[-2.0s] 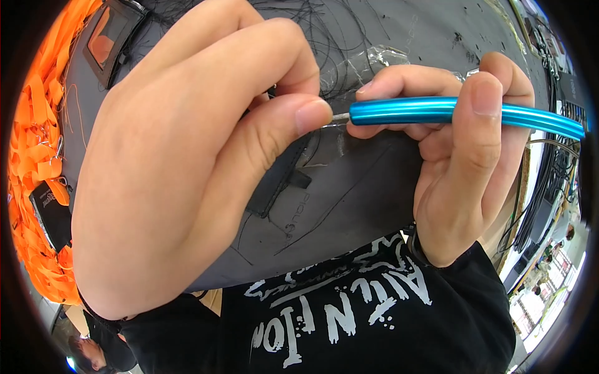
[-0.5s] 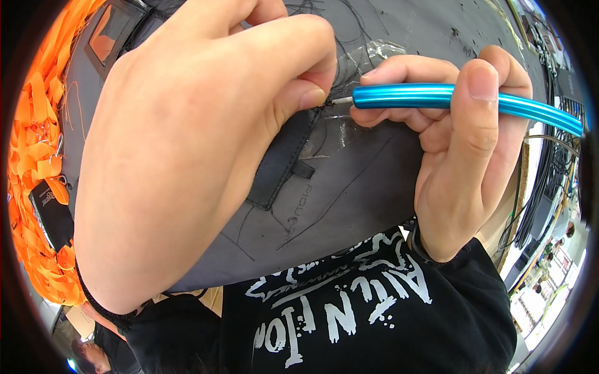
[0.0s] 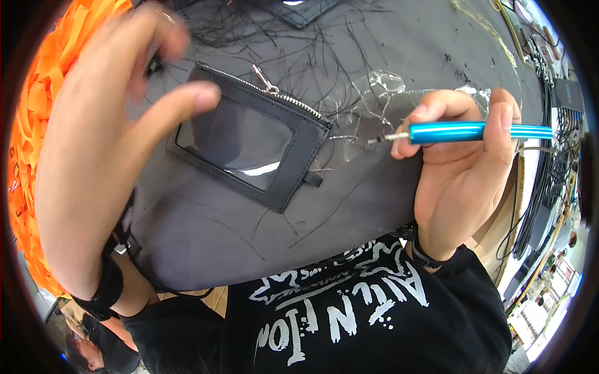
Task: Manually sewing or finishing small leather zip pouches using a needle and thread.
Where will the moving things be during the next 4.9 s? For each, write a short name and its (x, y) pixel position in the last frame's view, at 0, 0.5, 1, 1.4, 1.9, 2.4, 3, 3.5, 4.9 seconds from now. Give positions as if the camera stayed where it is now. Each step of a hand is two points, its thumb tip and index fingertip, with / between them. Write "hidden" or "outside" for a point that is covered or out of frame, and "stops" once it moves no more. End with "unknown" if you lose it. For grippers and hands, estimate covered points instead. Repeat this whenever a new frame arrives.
blue pen-shaped thread burner: (473, 131) (485, 143) (416, 136) (367, 121) (347, 124) (441, 148) (510, 141) (504, 136) (498, 134)
black zip pouch with window: (249, 137) (249, 137) (324, 121) (302, 125) (298, 127) (312, 126) hidden (91, 221) hidden
small stack of black pouches: hidden (128, 239) (128, 239) (128, 239) (128, 239) (128, 239) (128, 239) (128, 239) (92, 200)
left hand: (218, 75)/(190, 45) (224, 140)/(212, 133) (227, 125)/(226, 113) (199, 146)/(196, 139) (209, 178)/(199, 166) (209, 114)/(179, 88) (95, 62)/(82, 78) (100, 246)/(94, 222) (120, 218)/(69, 208)
right hand: (513, 107)/(478, 88) (534, 126)/(499, 90) (488, 94)/(430, 79) (408, 107)/(384, 86) (365, 110)/(373, 87) (486, 115)/(447, 101) (530, 128)/(514, 122) (523, 122)/(507, 110) (518, 115)/(501, 111)

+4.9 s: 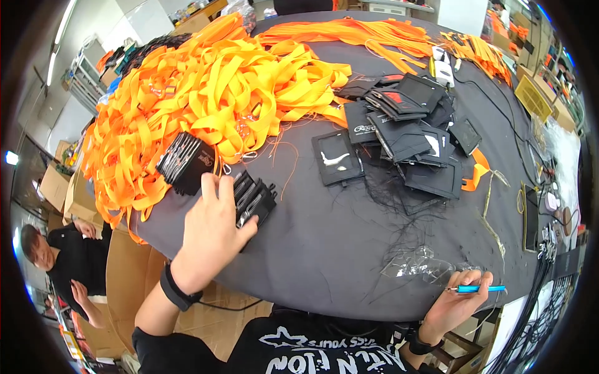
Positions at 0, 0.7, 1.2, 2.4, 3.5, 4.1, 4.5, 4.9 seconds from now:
black zip pouch with window: (337, 157) (337, 157) (337, 157) (337, 157) (337, 157) (325, 151) (353, 236) (382, 252)
small stack of black pouches: (251, 199) (250, 194) (203, 208) (203, 176) (197, 175) stops
left hand: (254, 223)/(229, 183) (251, 213)/(236, 179) (195, 215)/(205, 215) (198, 182)/(178, 178) (310, 171)/(290, 154) (325, 155)/(309, 143) (354, 254)/(362, 210) (357, 245)/(343, 230)

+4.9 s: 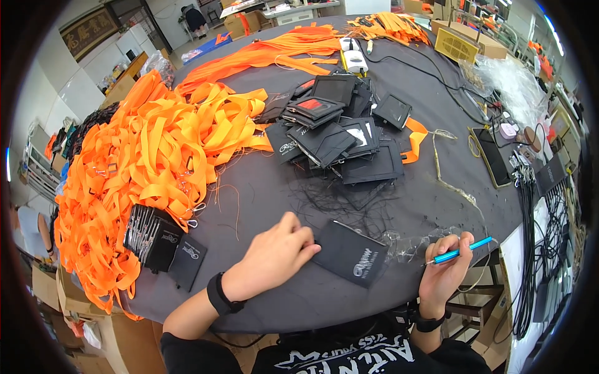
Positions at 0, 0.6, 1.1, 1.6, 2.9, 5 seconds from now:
blue pen-shaped thread burner: (459, 252) (460, 247) (440, 253) (424, 247) (405, 242) (414, 249)
black zip pouch with window: (350, 252) (379, 243) (387, 252) (383, 249) (375, 255) (379, 246)
left hand: (322, 255)/(304, 247) (362, 266)/(347, 215) (347, 257)/(350, 237) (346, 252)/(350, 247) (331, 259)/(330, 252) (337, 267)/(338, 265)
right hand: (470, 238)/(461, 239) (469, 233)/(460, 235) (448, 238)/(440, 240) (435, 228)/(424, 235) (418, 232)/(413, 220) (415, 235)/(412, 240)

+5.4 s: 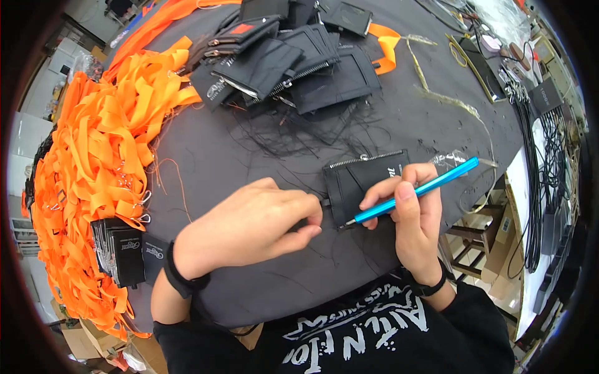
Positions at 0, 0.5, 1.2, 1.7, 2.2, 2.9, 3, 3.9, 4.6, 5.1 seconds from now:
blue pen-shaped thread burner: (414, 193) (410, 195) (411, 195) (487, 188) (461, 159) (456, 155) (456, 155) (464, 160) (461, 176) (435, 171)
black zip pouch with window: (365, 189) (365, 188) (365, 188) (375, 189) (359, 195) (360, 198) (362, 198) (348, 196) (329, 182) (330, 179)
left hand: (306, 237)/(307, 228) (308, 235)/(311, 227) (296, 221)/(298, 211) (360, 218)/(350, 159) (365, 200)/(365, 157) (359, 174)/(362, 172) (361, 171)/(361, 172) (332, 211)/(324, 141) (330, 228)/(330, 198) (332, 199)/(338, 188)
right hand: (402, 184)/(402, 184) (388, 190)/(389, 187) (391, 185)/(393, 186) (503, 169)/(484, 171) (467, 143)/(455, 142) (461, 139)/(448, 139) (459, 140)/(447, 140) (480, 142)/(466, 142) (477, 149)/(459, 151) (430, 153)/(421, 156)

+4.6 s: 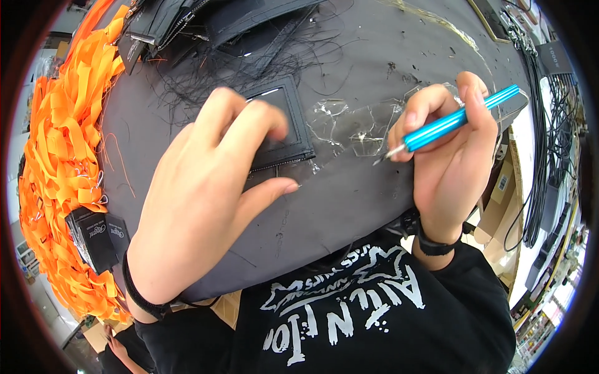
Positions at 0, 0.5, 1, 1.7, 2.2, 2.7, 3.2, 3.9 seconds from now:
blue pen-shaped thread burner: (457, 120) (416, 109) (431, 115) (450, 123) (357, 129) (323, 116) (327, 112) (434, 145)
black zip pouch with window: (262, 128) (260, 125) (259, 125) (303, 156) (296, 163) (317, 168) (338, 157) (303, 163)
left hand: (272, 188)/(260, 151) (267, 150)/(269, 136) (267, 148)/(270, 132) (208, 130)/(209, 132) (224, 165)/(230, 145) (197, 132)/(193, 131) (203, 138)/(199, 122) (251, 211)/(254, 175)
right hand: (482, 84)/(454, 85) (405, 80)/(394, 85) unknown

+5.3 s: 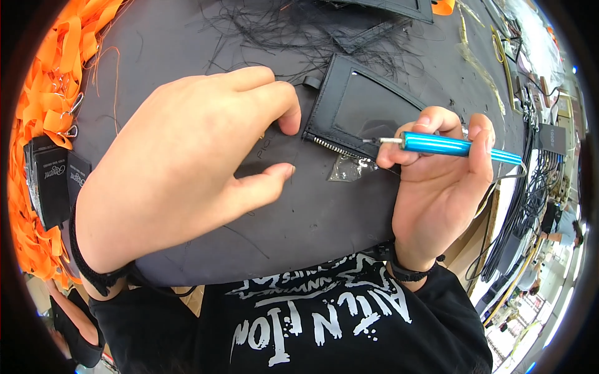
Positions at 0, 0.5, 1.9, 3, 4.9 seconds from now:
blue pen-shaped thread burner: (457, 148) (435, 146) (412, 138) (499, 195) (493, 183)
black zip pouch with window: (367, 110) (361, 106) (354, 103) (421, 121) hidden
black zip pouch with card slots: hidden hidden hidden outside (267, 87)
left hand: (267, 169)/(274, 131) (289, 137)/(289, 131) (255, 134)/(277, 133) (367, 126)/(357, 93) (190, 119)/(205, 47)
right hand: (491, 134)/(467, 129) (479, 139)/(442, 118) (447, 127)/(423, 106) (517, 173)/(503, 184) (511, 171)/(499, 167)

